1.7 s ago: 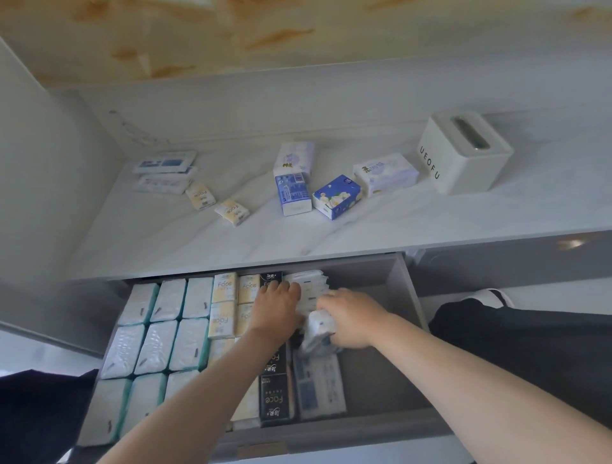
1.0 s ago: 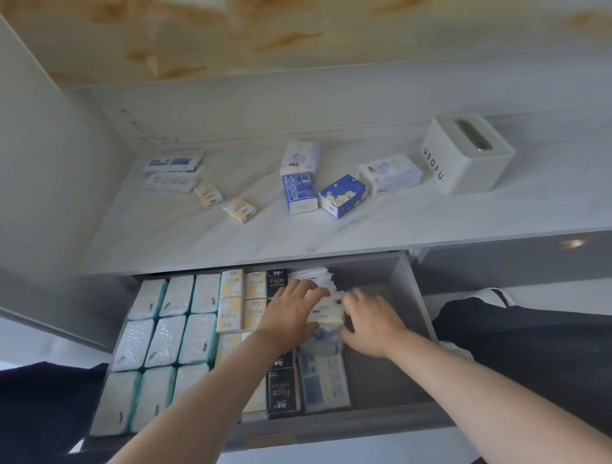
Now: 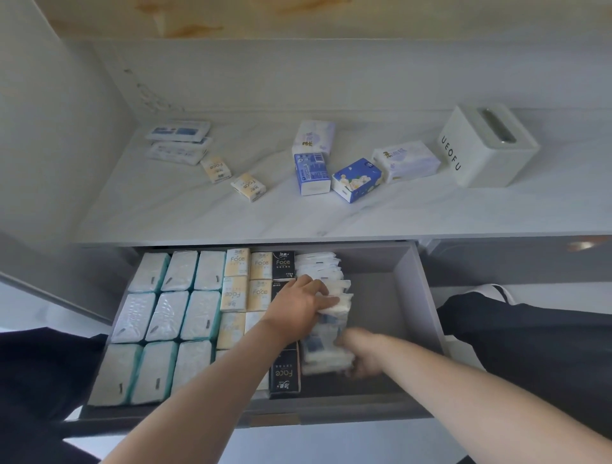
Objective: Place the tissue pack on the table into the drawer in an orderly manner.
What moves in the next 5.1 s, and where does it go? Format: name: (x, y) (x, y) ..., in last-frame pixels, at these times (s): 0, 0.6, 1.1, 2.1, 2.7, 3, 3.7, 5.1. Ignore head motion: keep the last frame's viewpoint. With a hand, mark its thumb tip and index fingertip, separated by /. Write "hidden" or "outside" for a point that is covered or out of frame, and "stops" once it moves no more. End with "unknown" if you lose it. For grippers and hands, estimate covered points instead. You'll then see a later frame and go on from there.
white and blue wet wipe pack: (326, 356) (331, 338) (328, 360) stops
pair of white and blue wet wipe packs: (178, 142) (178, 142) (178, 142) (178, 142) (178, 142) (178, 142) (169, 149) (254, 249)
left hand: (317, 311)/(335, 300) (323, 334)/(337, 285) (322, 323)/(320, 278) (322, 327)/(324, 283) (277, 190)/(282, 177) (216, 156)/(218, 138) (144, 167)/(147, 132) (222, 221)/(238, 219)
right hand: (337, 345)/(328, 353) (365, 311)/(357, 301) (330, 326)/(333, 284) (330, 339)/(327, 281) (301, 192)/(286, 179) (238, 165)/(227, 151) (187, 168)/(176, 137) (261, 245)/(279, 249)

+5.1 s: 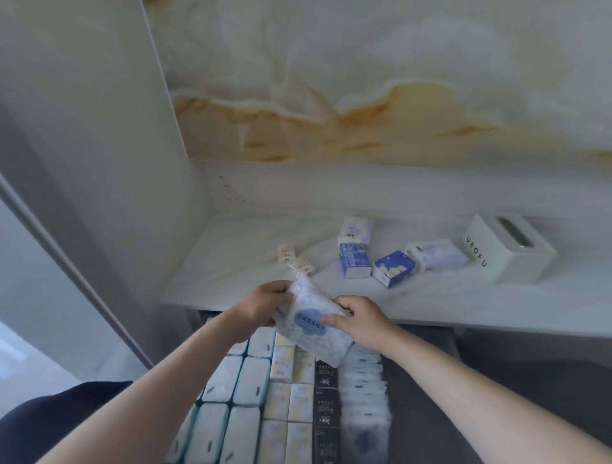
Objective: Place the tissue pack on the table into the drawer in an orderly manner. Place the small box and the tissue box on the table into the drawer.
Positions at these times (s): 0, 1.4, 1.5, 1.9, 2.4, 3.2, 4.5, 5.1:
white and blue wet wipe pack: (365, 436) (365, 436) (365, 436) (365, 436) (365, 460) (370, 456) stops
pair of white and blue wet wipe packs: (312, 321) (365, 430) (364, 437) (372, 420) stops
lavender tissue pack: (356, 230) (356, 230) (356, 230) (356, 230) (356, 230) (356, 230) (364, 225) (376, 278)
lavender tissue pack: (437, 254) (437, 254) (437, 254) (437, 254) (437, 254) (437, 254) (408, 250) (420, 276)
left hand: (290, 295)/(301, 295) (357, 443)/(361, 410) (354, 448)/(359, 418) (358, 441)/(357, 422) (358, 436)/(363, 407) (383, 288)/(384, 278) (367, 228)/(353, 214) (365, 282)/(359, 271)
right hand: (320, 319)/(333, 324) (387, 435)/(384, 430) (385, 442)/(379, 435) (400, 432)/(408, 437) (402, 458)/(381, 456) (425, 287)/(411, 281) (410, 265)/(413, 239) (419, 279)/(430, 269)

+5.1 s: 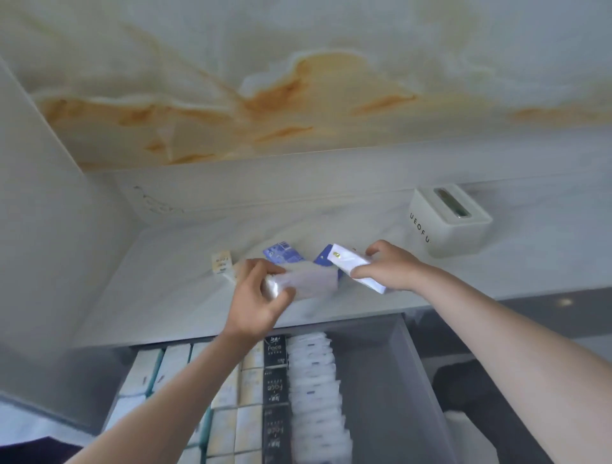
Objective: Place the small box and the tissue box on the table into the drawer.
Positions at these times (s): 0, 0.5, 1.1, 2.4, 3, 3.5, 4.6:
lavender tissue pack: (302, 282) (307, 377) (309, 396) (335, 372) (367, 369) (366, 363) (374, 362)
lavender tissue pack: (357, 268) (336, 341) (338, 352) hidden (367, 341) stops
left hand: (290, 289)/(285, 276) (296, 401)/(292, 367) (340, 372)/(331, 336) (352, 375)/(338, 342) (347, 373)/(352, 355) (351, 368)/(359, 352) (296, 285)/(294, 253)
right hand: (354, 272)/(367, 257) (329, 348)/(337, 332) (344, 371)/(356, 359) (373, 380)/(340, 345) (392, 371)/(390, 360) (391, 362)/(376, 331) (361, 280)/(331, 251)

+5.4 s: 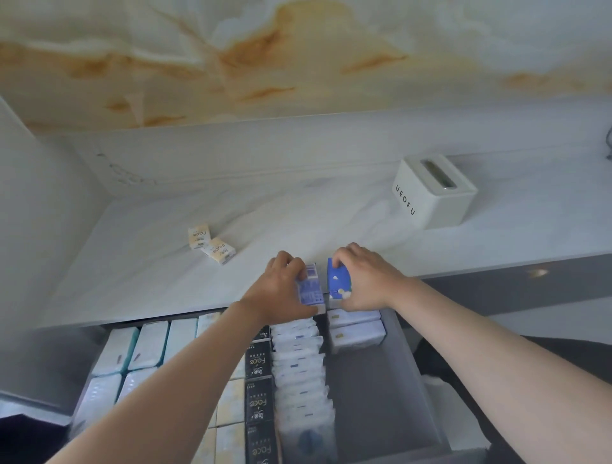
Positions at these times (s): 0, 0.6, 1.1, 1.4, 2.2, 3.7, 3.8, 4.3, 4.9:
blue tissue pack with printed text: (309, 287) (347, 332) (348, 320) stops
blue tissue pack with cartoon: (339, 279) (365, 323) (372, 318) (371, 317) hidden hidden (373, 318) stops
small yellow tissue packet: (199, 236) (199, 236) (199, 236) (199, 236) (199, 236) (206, 302) (209, 321) (195, 348) (237, 367)
small yellow tissue packet: (219, 251) (219, 251) (219, 251) (219, 251) (219, 251) (244, 293) (244, 314) (231, 329) (230, 325)
left hand: (314, 310)/(301, 280) (356, 354)/(337, 328) (346, 346)/(343, 318) (342, 339)/(344, 318) (224, 267)/(237, 261) (216, 319)/(197, 305) (218, 337)/(198, 322) (200, 376)/(188, 352) (232, 381)/(234, 351)
right hand: (338, 302)/(336, 268) (369, 340)/(365, 317) (377, 337)/(365, 312) (377, 337)/(365, 313) (271, 272)/(260, 266) (241, 312)/(239, 289) (241, 333)/(239, 310) (241, 342)/(231, 327) (230, 357)/(249, 332)

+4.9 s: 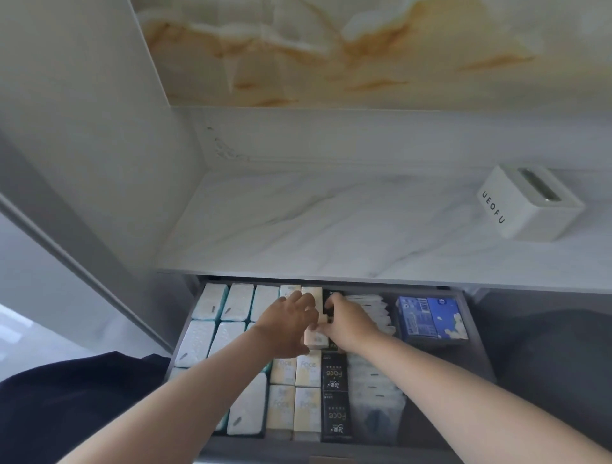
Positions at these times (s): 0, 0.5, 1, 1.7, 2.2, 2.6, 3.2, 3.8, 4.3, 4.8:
white UEOFU tissue box: (531, 201) (531, 201) (531, 201) (516, 196) (471, 205) (430, 213) (388, 226) (398, 257) (449, 328) (493, 395)
left hand: (313, 347)/(315, 321) (312, 335)/(313, 301) (444, 224)/(442, 218) (480, 205)/(487, 187) (453, 202)/(447, 195) (421, 208)/(394, 205) (366, 225)/(347, 202) (369, 252)/(366, 234) (414, 307)/(394, 281) (443, 351)/(428, 340)
right hand: (312, 325)/(328, 307) (323, 312)/(318, 299) (464, 233)/(453, 225) (501, 203)/(492, 191) (486, 215)/(476, 199) (454, 230)/(432, 220) (407, 219)/(404, 227) (419, 244)/(417, 235) (456, 292)/(452, 278) (468, 333)/(457, 331)

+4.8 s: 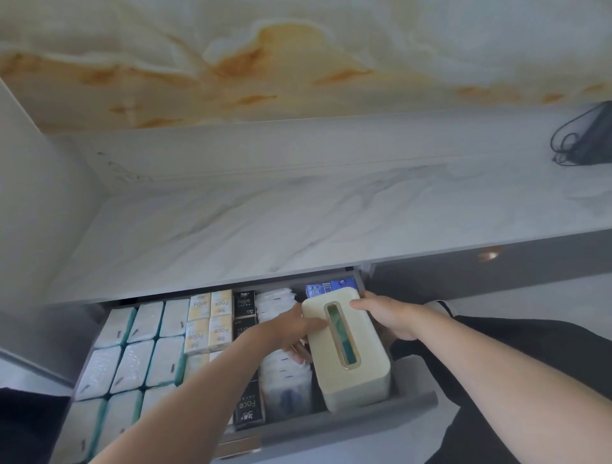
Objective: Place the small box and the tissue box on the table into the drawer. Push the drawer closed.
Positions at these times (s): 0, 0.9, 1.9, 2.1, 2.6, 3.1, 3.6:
white UEOFU tissue box: (346, 344) (345, 343) (346, 345) (349, 343) (325, 346) stops
gray drawer: (237, 368) (237, 368) (237, 368) (237, 368) (237, 368) (237, 368) (235, 318)
left hand: (326, 322)/(319, 315) (329, 330)/(318, 315) (328, 378)/(324, 330) (331, 394)/(327, 335) (299, 374)/(296, 339) (283, 425)/(288, 372) (247, 333)/(229, 341)
right hand: (349, 303)/(346, 304) (340, 343)/(347, 297) (361, 349)/(333, 337) (359, 351)/(338, 337) (293, 379)/(298, 363) (305, 420)/(304, 389) (294, 322)/(317, 326)

